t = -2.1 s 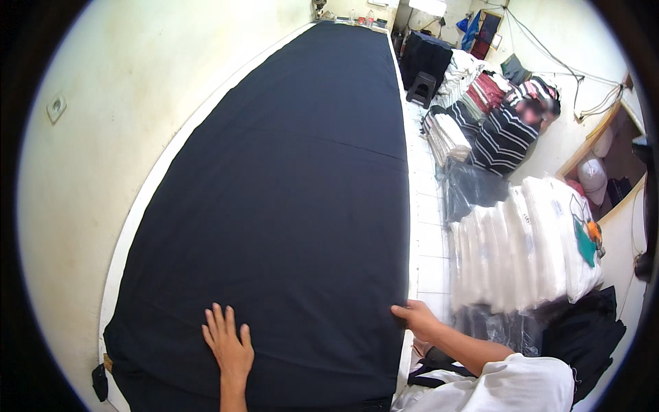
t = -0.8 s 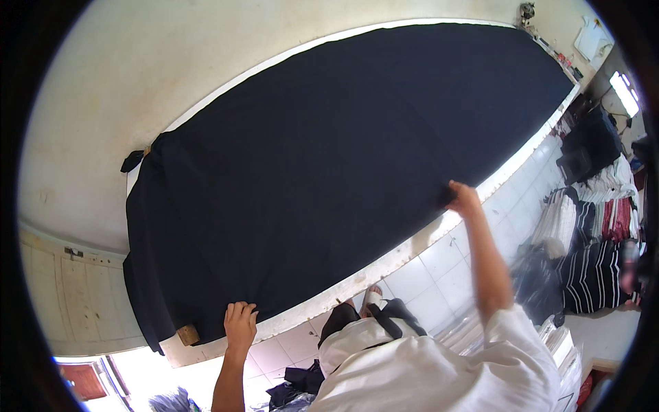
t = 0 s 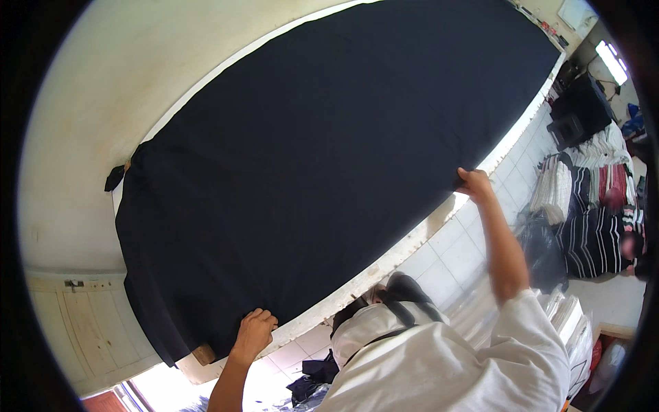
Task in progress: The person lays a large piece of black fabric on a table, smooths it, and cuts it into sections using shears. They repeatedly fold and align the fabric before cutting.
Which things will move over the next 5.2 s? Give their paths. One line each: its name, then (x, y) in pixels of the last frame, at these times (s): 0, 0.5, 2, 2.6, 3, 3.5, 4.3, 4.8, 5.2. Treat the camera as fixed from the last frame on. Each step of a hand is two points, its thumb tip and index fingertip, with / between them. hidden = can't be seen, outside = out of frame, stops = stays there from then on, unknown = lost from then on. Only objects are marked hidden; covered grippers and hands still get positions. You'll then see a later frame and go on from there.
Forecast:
large black fabric sheet: (319, 149) (395, 98) (502, 44) (512, 39) (506, 34) (499, 25) (479, 25) (469, 29) (477, 21)
left hand: (276, 328)/(275, 325) (360, 206)/(341, 187) (509, 88)/(497, 79) (530, 85)/(522, 74) (537, 82)/(529, 73) (524, 60)/(514, 53) (451, 0)/outside (436, 1)/(425, 0) (495, 32)/(485, 27)
right hand: (458, 168)/(457, 173) (479, 134)/(475, 139) (535, 77)/(532, 81) (544, 74)/(544, 78) (538, 66)/(538, 60) (534, 40)/(533, 36) (483, 2)/outside outside (460, 1)/outside

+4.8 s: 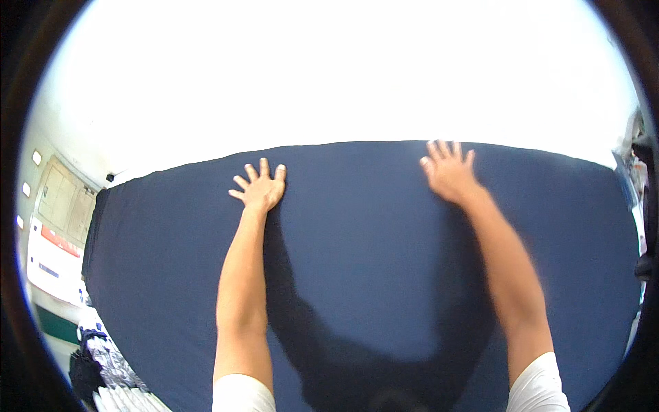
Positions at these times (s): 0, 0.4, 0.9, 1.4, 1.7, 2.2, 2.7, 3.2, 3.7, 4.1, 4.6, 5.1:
large black fabric sheet: (319, 268) (241, 280) (169, 312) (260, 182) (260, 182) (260, 182) (260, 182) (97, 249) (87, 241) (112, 247) (100, 239) (100, 234)
left hand: (282, 167)/(261, 162) (257, 338)/(233, 308) outside/(225, 409) outside/(162, 406) (144, 385)/(144, 380) outside (96, 308)/(95, 305) (94, 271)/(96, 269) (79, 259)/(80, 258) (88, 243)/(89, 243) (97, 197)/(101, 197) (102, 198)/(107, 198)
right hand: (426, 160)/(432, 142) (358, 177)/(364, 154) (229, 323)/(230, 295) (153, 376)/(141, 358) (129, 343)/(120, 330) (105, 307)/(100, 302) (93, 293)/(96, 281) (95, 277)/(94, 276) (95, 278)/(96, 280) (91, 281)/(97, 282) (79, 273)/(83, 276) (92, 285)/(93, 286)

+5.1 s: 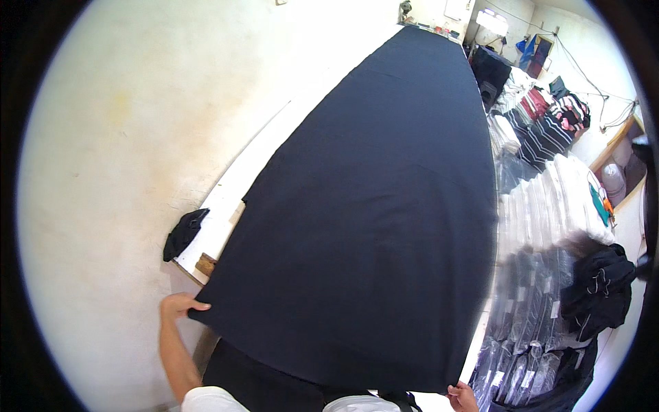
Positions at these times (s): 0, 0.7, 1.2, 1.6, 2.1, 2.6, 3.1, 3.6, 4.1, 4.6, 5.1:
large black fabric sheet: (376, 196) (371, 198) (405, 201) (418, 207) (426, 203) (427, 174) (430, 155) (430, 163) (429, 197) (445, 216) (444, 179)
left hand: (208, 302)/(208, 300) (200, 274)/(198, 277) (250, 270)/(240, 262) (379, 306)/(359, 293) (460, 346)/(458, 341) (449, 350)/(449, 349) (445, 358)/(446, 357) (437, 368)/(440, 368) (454, 359)/(455, 357) (463, 352)/(466, 350) (457, 351)/(460, 349)
right hand: (452, 385)/(449, 386) (450, 377)/(451, 376) (467, 359)/(468, 357) (462, 308)/(458, 305) (460, 306)/(459, 306) (470, 224)/(467, 226) (472, 175)/(471, 180) (478, 149)/(481, 143) (470, 191)/(467, 179) (475, 288)/(466, 287) (469, 239)/(467, 228)

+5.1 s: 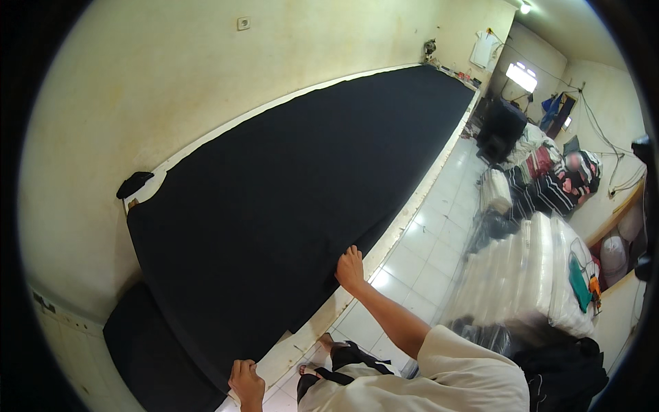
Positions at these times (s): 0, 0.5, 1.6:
large black fabric sheet: (299, 191) (259, 236) (259, 236)
metal shears: hidden (357, 337) (312, 345)
left hand: (253, 368)/(254, 367) (240, 316)/(224, 305) (287, 336)/(284, 326)
right hand: (339, 270)/(340, 257) (379, 362)/(373, 357) (320, 368)/(316, 358)

